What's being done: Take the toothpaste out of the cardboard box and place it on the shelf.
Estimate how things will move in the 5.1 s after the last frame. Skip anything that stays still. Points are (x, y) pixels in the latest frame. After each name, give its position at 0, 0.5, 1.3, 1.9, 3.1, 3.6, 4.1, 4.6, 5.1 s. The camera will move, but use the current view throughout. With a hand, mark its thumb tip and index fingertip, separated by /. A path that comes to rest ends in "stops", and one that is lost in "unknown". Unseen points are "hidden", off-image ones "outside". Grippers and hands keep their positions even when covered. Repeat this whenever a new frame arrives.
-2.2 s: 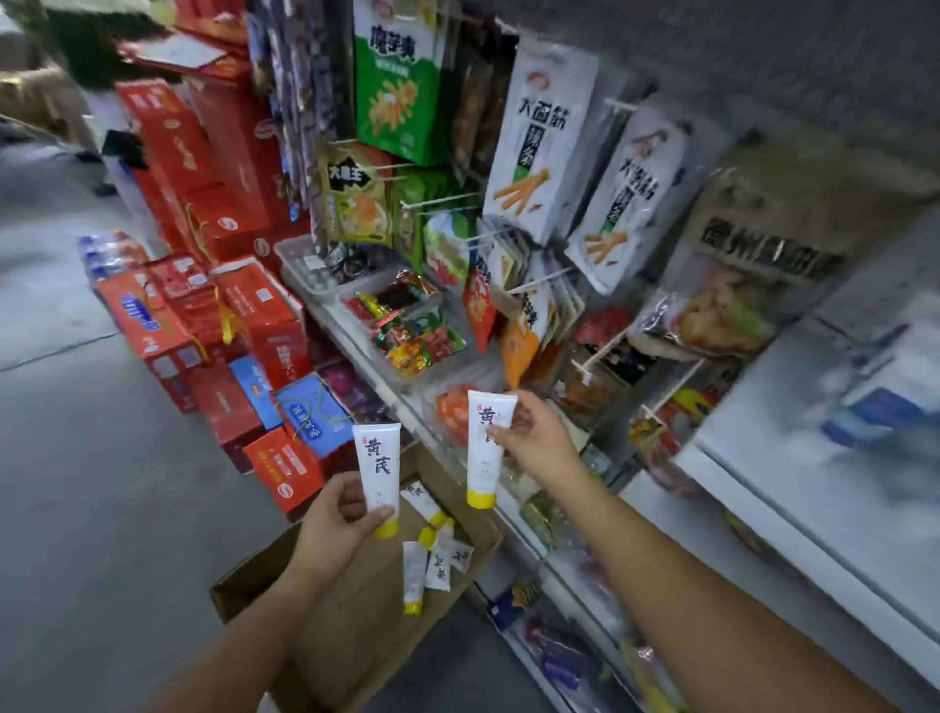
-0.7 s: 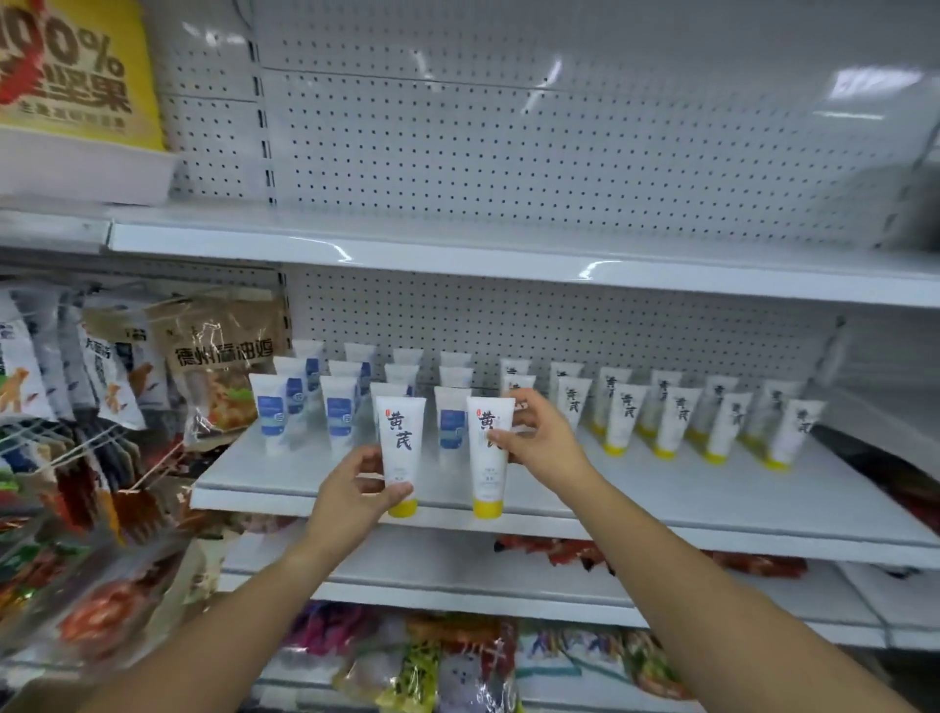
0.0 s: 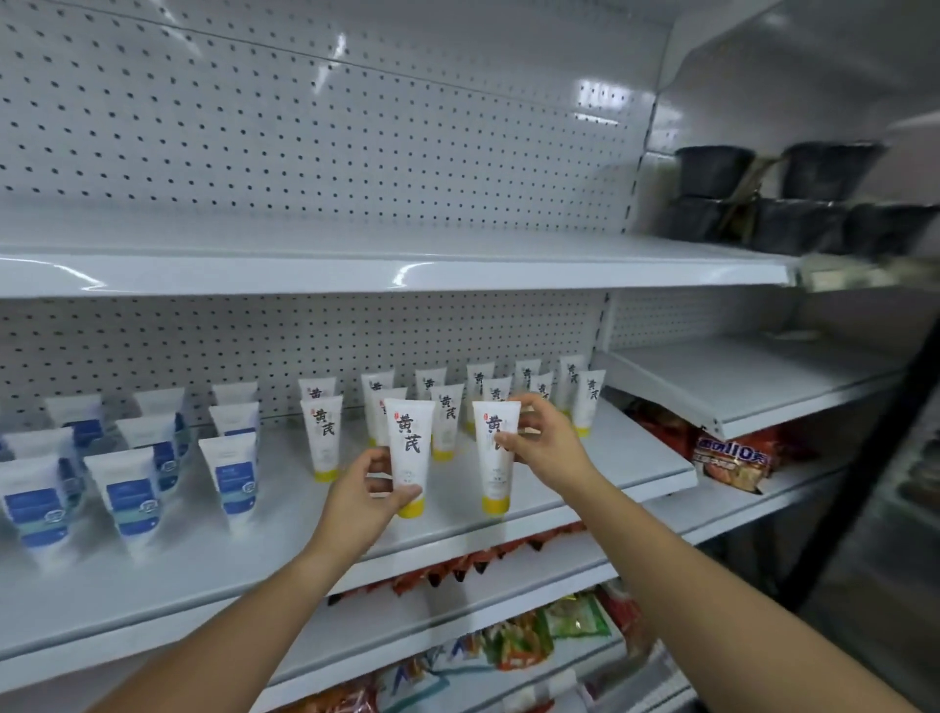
white tube with yellow cap: (410, 454) (473, 435) (412, 433) (337, 454) stops
white tube with yellow cap: (495, 454) (553, 430) (488, 423) (419, 437) (408, 439) (404, 441) stops
left hand: (417, 490)/(398, 457) (478, 466)/(463, 437) (422, 458)/(401, 437) (346, 483)/(325, 460) (406, 489)/(381, 471) (412, 468)/(399, 443) (407, 470)/(393, 445) (405, 473)/(394, 451) (404, 476)/(384, 469)
right hand: (496, 436)/(505, 408) (556, 415)/(564, 390) (489, 411)/(495, 387) (421, 426)/(424, 401) (408, 429)/(412, 404) (407, 434)/(408, 410) (405, 435)/(406, 412) (406, 441)/(407, 420) (425, 464)/(428, 448)

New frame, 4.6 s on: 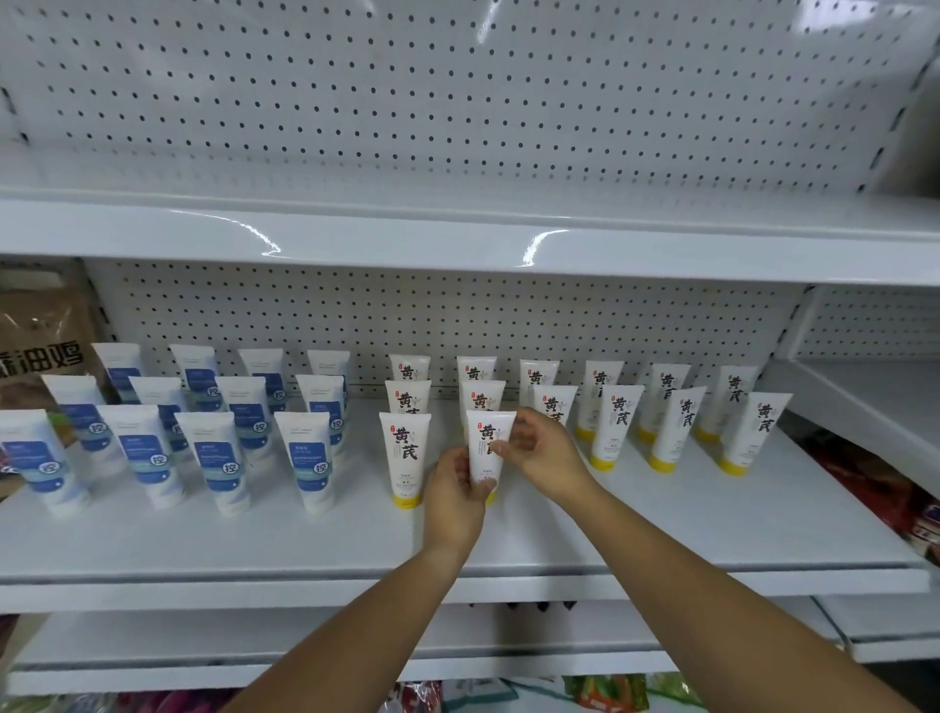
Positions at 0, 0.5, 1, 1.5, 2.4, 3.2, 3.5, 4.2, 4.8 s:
left hand: (488, 483)/(478, 455) (485, 489)/(464, 473) (427, 523)/(376, 524) outside outside outside outside outside outside
right hand: (493, 447)/(498, 423) (510, 482)/(519, 459) (496, 502)/(501, 471) outside/(30, 672) outside outside outside outside outside

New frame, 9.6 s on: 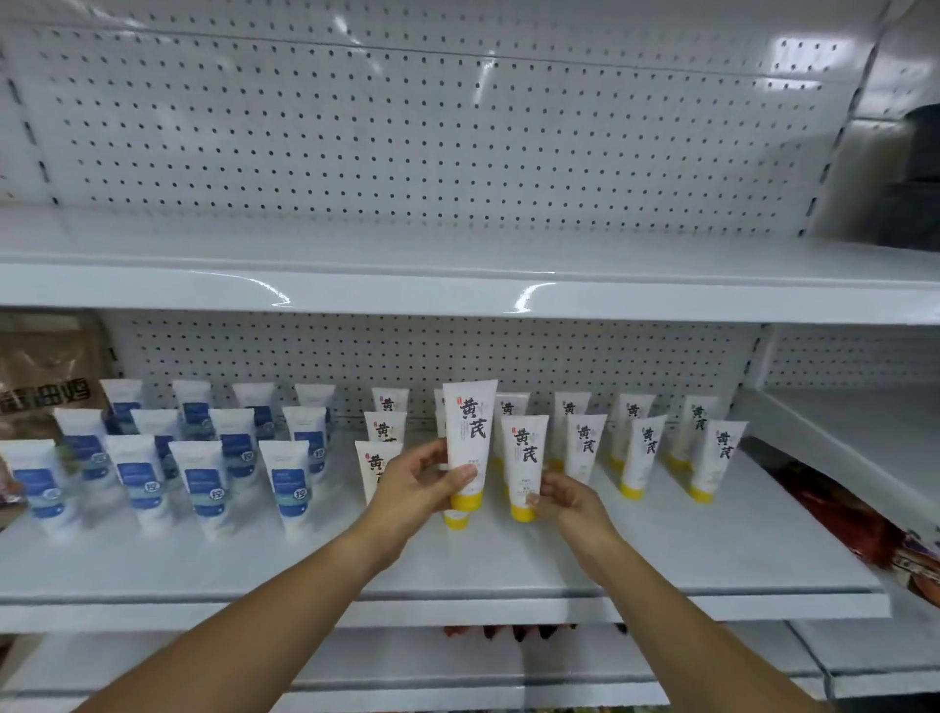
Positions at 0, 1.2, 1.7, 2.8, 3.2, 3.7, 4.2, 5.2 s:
white tube with yellow cap: (468, 441) (500, 456) (615, 452) (612, 482) (606, 485) (604, 484) (606, 485) (622, 495)
left hand: (471, 472)/(469, 448) (495, 483)/(496, 458) (602, 481)/(597, 452) (600, 507)/(592, 483) (594, 510)/(583, 488) (592, 512)/(583, 486) (587, 510)/(577, 488) (365, 486)/(328, 486)
right hand: (529, 499)/(528, 480) (560, 501)/(545, 473) (614, 417)/(611, 388) (614, 465)/(612, 442) (608, 467)/(606, 444) (608, 467)/(605, 444) (619, 459)/(617, 434) (464, 466)/(467, 446)

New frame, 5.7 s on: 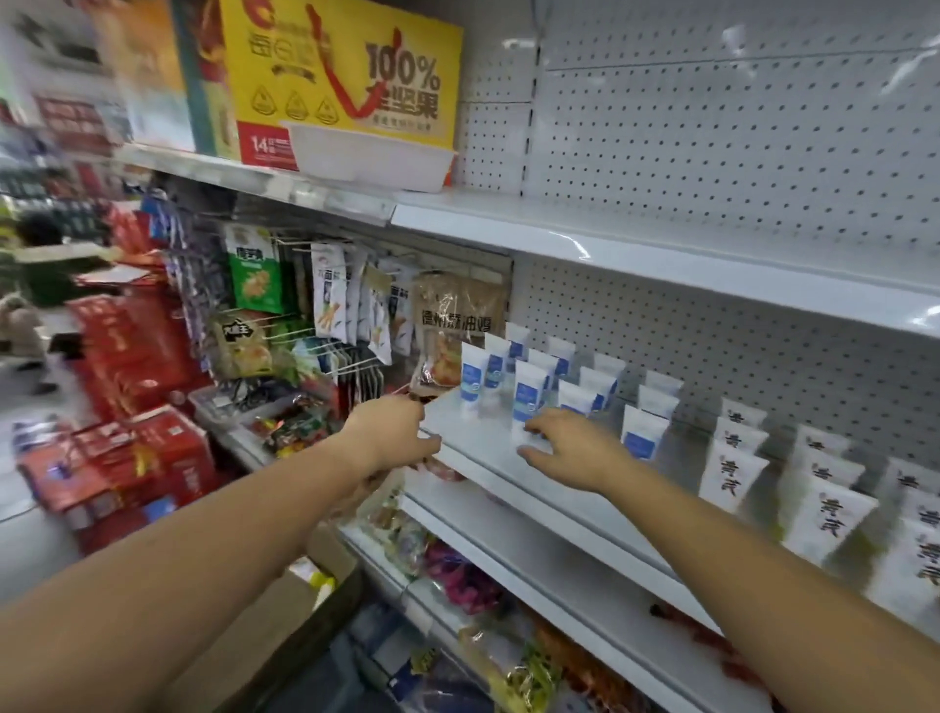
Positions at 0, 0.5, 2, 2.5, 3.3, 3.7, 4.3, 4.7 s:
white tube with yellow cap: (308, 572) (308, 572) (308, 572) (308, 572) (298, 576) (287, 594) (260, 595) (248, 571)
white tube with yellow cap: (323, 592) (323, 592) (323, 592) (313, 601) (316, 607) (313, 609) (296, 593) (304, 561)
left hand: (444, 436)/(411, 436) (271, 475)/(246, 481) (260, 613)/(254, 611) (285, 613)/(279, 612) (307, 578)/(298, 589) (289, 603)/(281, 610) (259, 610)/(249, 610) (245, 588)/(233, 585)
right hand: (518, 444)/(526, 422) (338, 464)/(352, 457) (300, 602)/(306, 598) (315, 596)/(325, 593) (314, 604)/(331, 595) (306, 608)/(324, 598) (291, 594)/(307, 582) (300, 565)/(316, 552)

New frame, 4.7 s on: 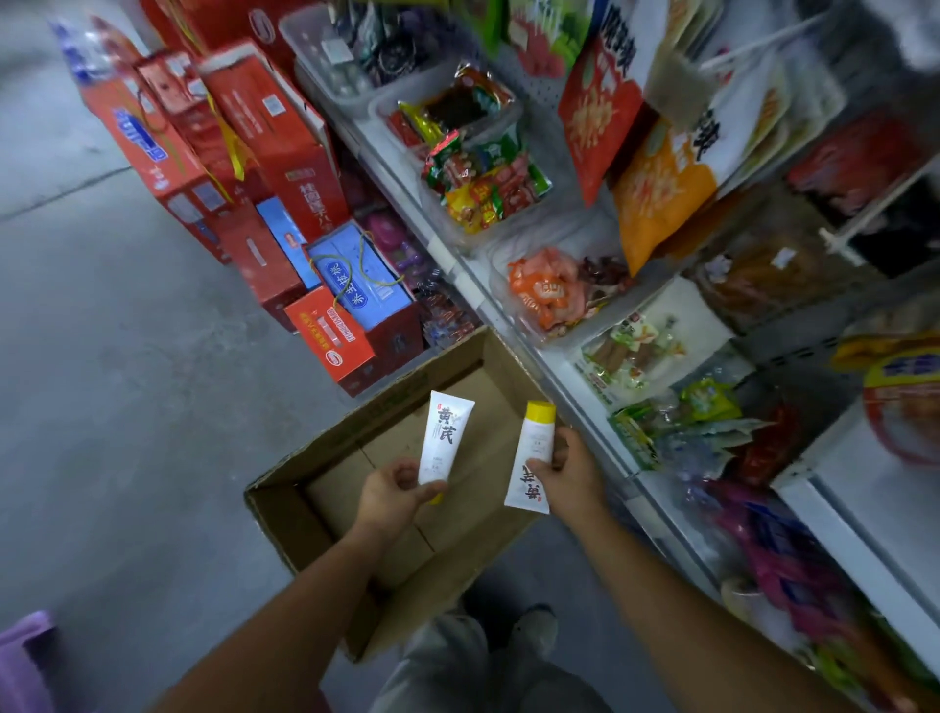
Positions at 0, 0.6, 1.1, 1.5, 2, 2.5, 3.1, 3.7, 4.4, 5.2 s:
white tube with yellow cap: (442, 442) (630, 545) outside hidden hidden hidden hidden hidden hidden hidden
white tube with yellow cap: (532, 457) (709, 527) outside outside hidden hidden hidden hidden hidden hidden
left hand: (445, 483)/(424, 466) (558, 544)/(532, 506) (789, 658)/(763, 587) outside unknown
right hand: (528, 468)/(546, 441) (711, 551)/(739, 510) outside outside unknown

